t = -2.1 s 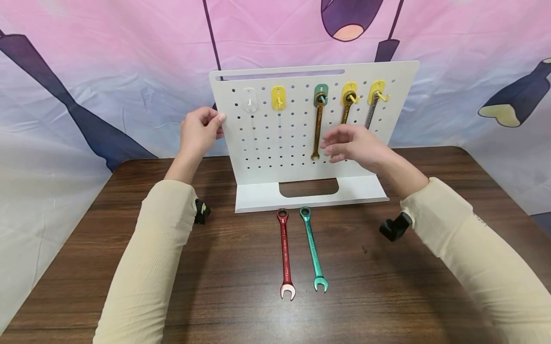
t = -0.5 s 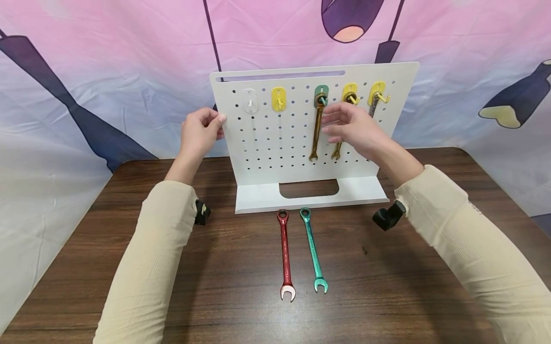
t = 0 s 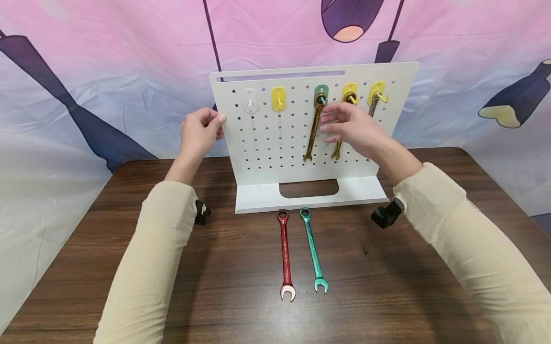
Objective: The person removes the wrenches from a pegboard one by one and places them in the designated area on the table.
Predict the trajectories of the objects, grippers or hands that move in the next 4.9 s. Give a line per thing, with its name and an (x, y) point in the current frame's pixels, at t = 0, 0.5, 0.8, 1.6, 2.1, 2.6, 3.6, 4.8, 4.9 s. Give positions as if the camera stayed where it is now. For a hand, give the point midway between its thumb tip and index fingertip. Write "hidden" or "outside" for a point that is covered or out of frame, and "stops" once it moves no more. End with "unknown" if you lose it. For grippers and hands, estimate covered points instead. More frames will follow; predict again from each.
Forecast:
gold combination wrench: (314, 129) (314, 132) (316, 132) (322, 141) stops
right hand: (315, 119) (314, 120) (316, 122) (318, 125) (318, 129) (318, 134) (319, 135) (320, 131) (319, 130)

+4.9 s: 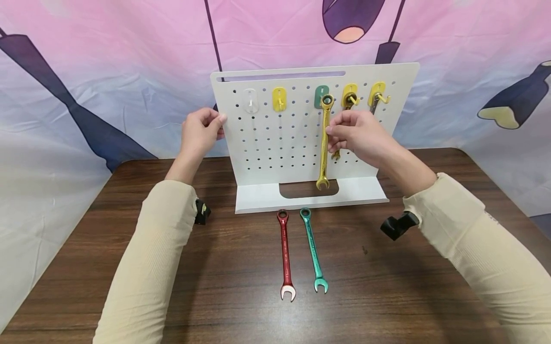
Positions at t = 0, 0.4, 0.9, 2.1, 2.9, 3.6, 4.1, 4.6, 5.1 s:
gold combination wrench: (325, 142) (326, 145) (330, 157) (335, 212) (336, 235) (337, 241) stops
right hand: (320, 131) (322, 133) (324, 147) (327, 199) (327, 222) (329, 229) stops

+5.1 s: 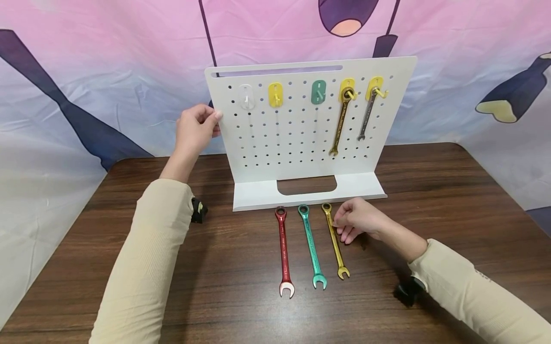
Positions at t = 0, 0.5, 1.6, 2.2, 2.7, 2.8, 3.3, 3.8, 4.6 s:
right hand: (328, 226) (328, 224) (332, 210) (337, 192) (340, 169) (341, 164) (342, 138) (343, 117) (339, 116)

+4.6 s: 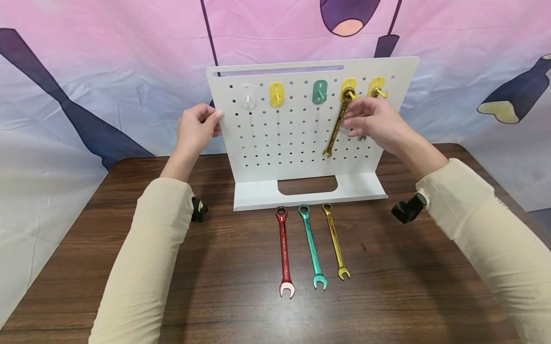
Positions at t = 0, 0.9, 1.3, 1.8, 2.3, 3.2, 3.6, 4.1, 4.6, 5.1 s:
gold combination wrench: (337, 125) (342, 132) (349, 137) (352, 139) (354, 139) (355, 140) (355, 139) (356, 138) (360, 140) (359, 155)
right hand: (340, 116) (340, 120) (344, 121) (347, 124) (348, 124) (349, 123) (349, 120) (349, 117) (353, 120) (353, 135)

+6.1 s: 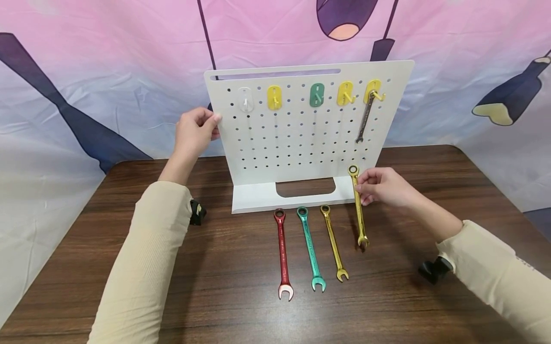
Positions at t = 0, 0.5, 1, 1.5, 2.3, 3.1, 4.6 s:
gold combination wrench: (358, 207) (358, 223) (359, 233) (358, 238) stops
right hand: (351, 188) (349, 205) (348, 216) (346, 221) (347, 221) (353, 212) (359, 185)

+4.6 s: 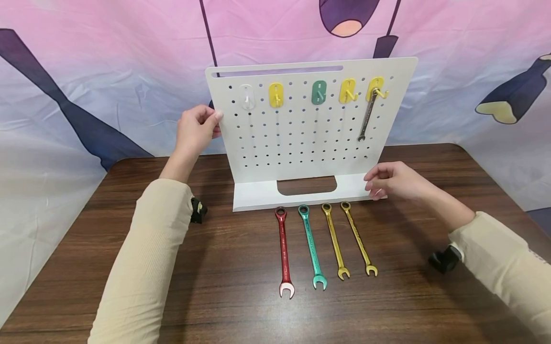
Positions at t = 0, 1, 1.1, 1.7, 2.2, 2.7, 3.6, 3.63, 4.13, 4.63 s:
small silver wrench: (368, 115) (368, 115) (368, 115) (368, 115) (364, 116) (363, 117) (373, 124) (372, 124) (376, 127) (381, 129)
right hand: (361, 183) (364, 150) (364, 146) (367, 116) (366, 109) (365, 110) (368, 120) (369, 120) stops

